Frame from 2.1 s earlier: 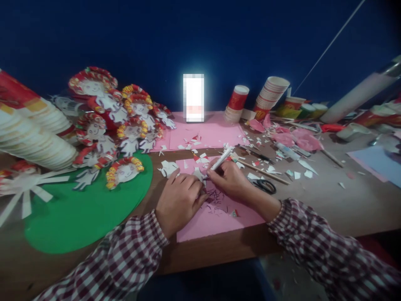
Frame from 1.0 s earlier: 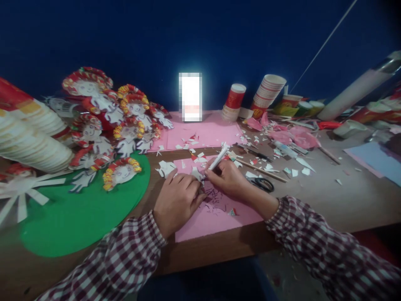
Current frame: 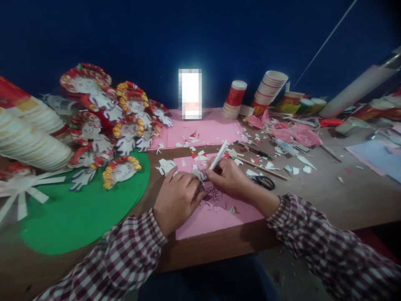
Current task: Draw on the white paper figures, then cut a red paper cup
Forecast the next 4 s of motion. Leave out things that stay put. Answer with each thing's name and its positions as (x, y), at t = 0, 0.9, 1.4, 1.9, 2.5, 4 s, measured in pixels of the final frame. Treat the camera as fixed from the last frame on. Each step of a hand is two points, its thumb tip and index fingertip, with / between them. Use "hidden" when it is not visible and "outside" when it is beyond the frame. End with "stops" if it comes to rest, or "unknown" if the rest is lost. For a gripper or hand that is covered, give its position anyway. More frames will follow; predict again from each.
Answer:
right hand: (207, 171)/(209, 176) (208, 172)/(209, 176) (208, 171)/(209, 175) (208, 171)/(207, 173) (208, 172)/(209, 177) (207, 168)/(205, 169)

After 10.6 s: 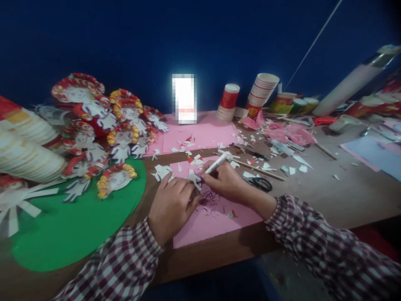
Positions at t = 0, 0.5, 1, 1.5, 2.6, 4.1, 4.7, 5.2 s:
white marker pen: (214, 165) (215, 164) (214, 165) (215, 164) (215, 165) (220, 166) (222, 162) (225, 167)
right hand: (203, 176)/(202, 178) (203, 175)/(203, 178) (204, 176)/(204, 179) (204, 177)/(205, 180) (205, 178)/(205, 182) (202, 175)/(202, 176) (204, 167)/(203, 170) (208, 167)/(204, 164)

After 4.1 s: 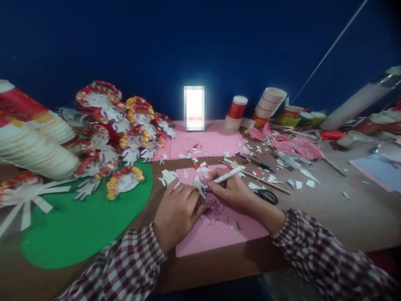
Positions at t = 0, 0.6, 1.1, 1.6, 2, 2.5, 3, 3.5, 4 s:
white marker pen: (227, 176) (229, 171) (232, 177) (228, 180) (228, 179) (231, 186) (231, 185) (227, 187) (229, 189)
left hand: (207, 205)/(201, 200) (204, 200)/(201, 200) (202, 201)/(199, 196) (193, 261)/(198, 251) (211, 230)/(207, 221) (199, 208)/(198, 205) (200, 208)/(199, 201) (200, 208)/(198, 202) (201, 208)/(200, 199)
right hand: (208, 184)/(208, 184) (211, 176)/(210, 178) (215, 176)/(211, 173) (218, 178)/(211, 172) (217, 174)/(212, 169) (217, 177)/(212, 173) (212, 184)/(212, 182) (210, 184)/(209, 181) (212, 189)/(212, 191)

